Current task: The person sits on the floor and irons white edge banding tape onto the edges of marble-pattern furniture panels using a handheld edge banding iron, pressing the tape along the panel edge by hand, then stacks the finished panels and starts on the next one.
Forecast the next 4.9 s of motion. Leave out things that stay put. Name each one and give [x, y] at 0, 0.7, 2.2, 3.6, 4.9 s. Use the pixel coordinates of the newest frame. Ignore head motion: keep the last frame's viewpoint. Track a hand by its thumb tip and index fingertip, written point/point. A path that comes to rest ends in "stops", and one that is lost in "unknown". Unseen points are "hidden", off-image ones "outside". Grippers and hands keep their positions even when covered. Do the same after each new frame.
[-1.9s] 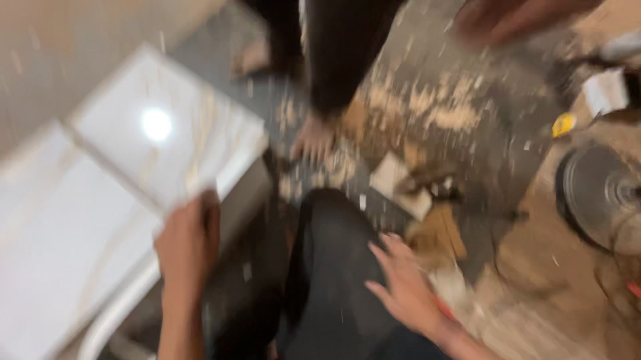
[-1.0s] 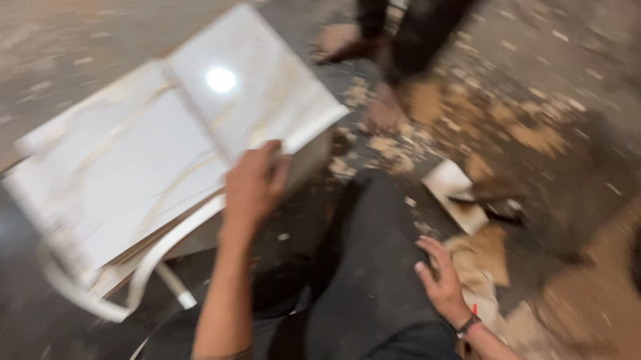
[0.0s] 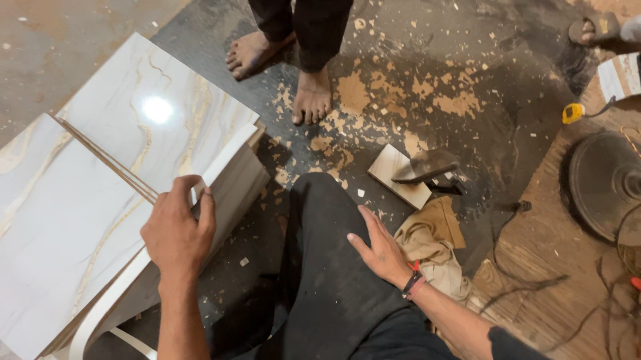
metal iron with black handle: [431, 171] [431, 171] [360, 136] [192, 191] [144, 249]
marble-pattern furniture panel: [228, 192] [224, 200] [206, 222] [196, 238] [212, 215]
white edge banding tape strip: [122, 282] [196, 180] [132, 281] [95, 353] outside
left hand: [206, 189]/[195, 182] [196, 192]/[184, 186] [225, 177]/[216, 172] [152, 264]/[140, 260] [120, 304]/[110, 296]
right hand: [350, 235]/[363, 205] [321, 232]/[318, 197] [362, 101]/[374, 106] [145, 175]/[163, 163] [84, 245]/[105, 219]

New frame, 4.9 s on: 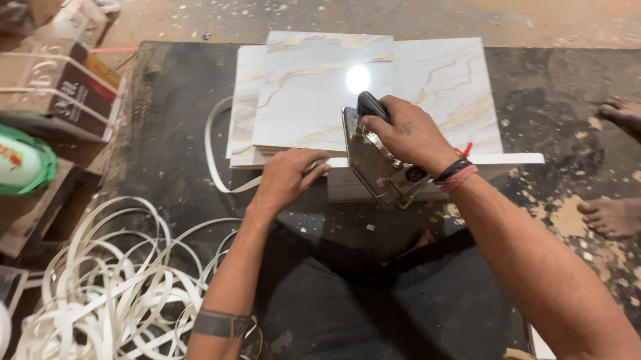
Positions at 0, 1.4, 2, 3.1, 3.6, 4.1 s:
metal iron with black handle: [383, 155] [338, 158] [333, 158] [363, 155] [519, 148] [573, 252]
marble-pattern furniture panel: [431, 180] [434, 173] [436, 177] [438, 175] [415, 180] [395, 179]
white edge banding tape strip: [262, 181] [255, 176] [273, 197] [285, 199] [271, 204] [265, 186]
left hand: [328, 167]/[325, 158] [314, 154]/[310, 153] [337, 156]/[333, 165] [326, 161]/[328, 154] [318, 165]/[323, 160] [302, 164]/[307, 157]
right hand: [366, 120]/[379, 118] [342, 116]/[358, 115] [342, 118]/[360, 112] [346, 121]/[364, 117] [498, 116]/[504, 118] [552, 224]/[551, 230]

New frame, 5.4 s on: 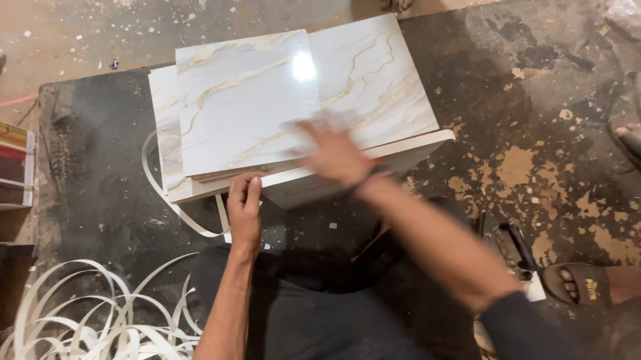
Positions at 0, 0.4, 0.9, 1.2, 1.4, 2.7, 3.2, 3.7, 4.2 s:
marble-pattern furniture panel: [356, 170] [366, 169] [361, 165] [364, 167] [363, 169] [364, 171] [360, 173] [360, 173] [371, 168]
white edge banding tape strip: [232, 228] [238, 227] [247, 198] [236, 211] stops
left hand: [257, 180]/[264, 179] [268, 177]/[271, 175] [410, 170]/[398, 121] [315, 183]/[304, 149] [313, 182]/[297, 149] [296, 165]/[279, 137] [298, 166]/[288, 145] [298, 168]/[291, 152] [289, 174]/[289, 165]
right hand: [286, 154]/[289, 123] [347, 153]/[339, 114] [416, 123]/[407, 103] [418, 126]/[406, 112] [373, 145]/[365, 112] [451, 130]/[466, 131] [444, 133]/[444, 133] [480, 77]/[469, 74] [283, 166]/[277, 132]

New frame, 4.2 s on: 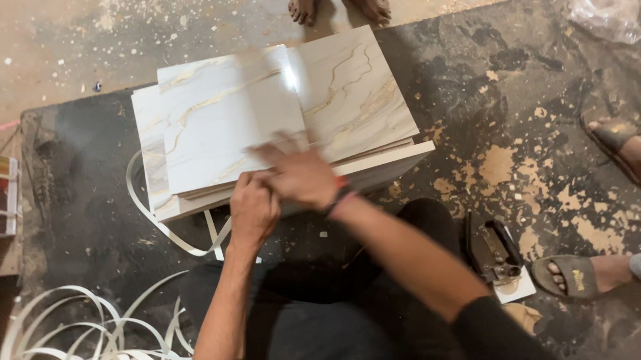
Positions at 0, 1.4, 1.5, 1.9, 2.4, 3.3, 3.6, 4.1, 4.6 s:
marble-pattern furniture panel: [356, 175] [337, 188] [335, 188] [349, 180] [350, 177] [345, 179] [344, 179] [366, 175] [349, 178]
white edge banding tape strip: [224, 230] [229, 224] [230, 225] [214, 243] [235, 205] [248, 190] [271, 183] stops
left hand: [275, 186]/[274, 177] [411, 141]/[398, 129] [414, 135]/[393, 119] [273, 155]/[280, 158] [217, 195]/[232, 190] [262, 191]/[257, 177] [286, 189]/[282, 171] [370, 168]/[375, 158] [371, 165]/[374, 157]
right hand: [269, 178]/[261, 145] [409, 135]/[397, 121] [415, 133]/[404, 117] [406, 132]/[401, 117] [284, 196]/[285, 177] [410, 151]/[408, 136] [406, 156]/[406, 141] [408, 163]/[411, 143] [493, 232]/[506, 240]

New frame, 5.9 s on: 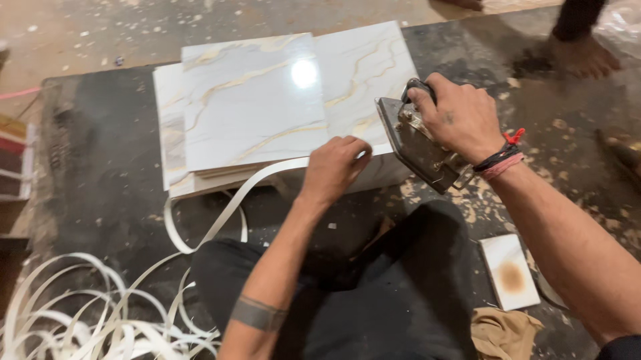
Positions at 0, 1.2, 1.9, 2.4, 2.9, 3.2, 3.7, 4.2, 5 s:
metal iron with black handle: [423, 140] [396, 137] [434, 132] [426, 132] [289, 161] [283, 159] [287, 155] [290, 157] [295, 162]
marble-pattern furniture panel: [369, 168] [351, 172] [360, 172] [359, 171] [374, 165] [373, 165] [379, 164] stops
white edge banding tape strip: [265, 173] [233, 200] [258, 172] [261, 171] [249, 170] [263, 167] [272, 165] [247, 219] [244, 221]
left hand: [369, 157]/[366, 154] [312, 166]/[308, 162] [273, 173]/[270, 167] [278, 171]/[273, 165] [262, 161]/[261, 155] [272, 158]/[270, 163] [289, 154]/[283, 159] [283, 163]/[286, 150] [276, 172]/[278, 159]
right hand: [413, 93]/[430, 95] [394, 100]/[408, 93] [435, 99]/[436, 83] [429, 95]/[434, 78] [282, 117]/[292, 105] [282, 113]/[291, 103] [291, 114]/[299, 99] [290, 118]/[298, 103] [292, 124]/[301, 107]

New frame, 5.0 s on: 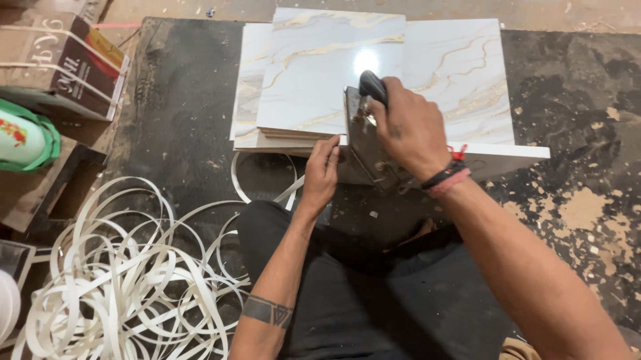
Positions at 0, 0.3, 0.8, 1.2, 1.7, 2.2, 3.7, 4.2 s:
metal iron with black handle: [375, 135] [492, 140] [494, 136] [349, 129] [529, 131] [574, 251] hidden [575, 289]
marble-pattern furniture panel: [446, 163] [426, 162] [425, 161] [444, 162] [412, 162] [393, 157] [429, 164] [438, 160]
white edge banding tape strip: [296, 185] [299, 184] [302, 181] [301, 183] [300, 185] [256, 190] [300, 183] [300, 182]
left hand: [339, 145]/[343, 134] [336, 146]/[338, 135] [337, 143]/[340, 131] [336, 140]/[335, 122] [330, 142]/[333, 129] [312, 141]/[310, 123] [337, 148]/[340, 133] [337, 148]/[336, 129]
right hand: [373, 100]/[385, 85] [503, 111]/[516, 97] [505, 103]/[515, 95] [341, 100]/[350, 92] [511, 114]/[520, 101] [544, 219]/[554, 230] [368, 140]/[364, 108] [321, 166]/[325, 107]

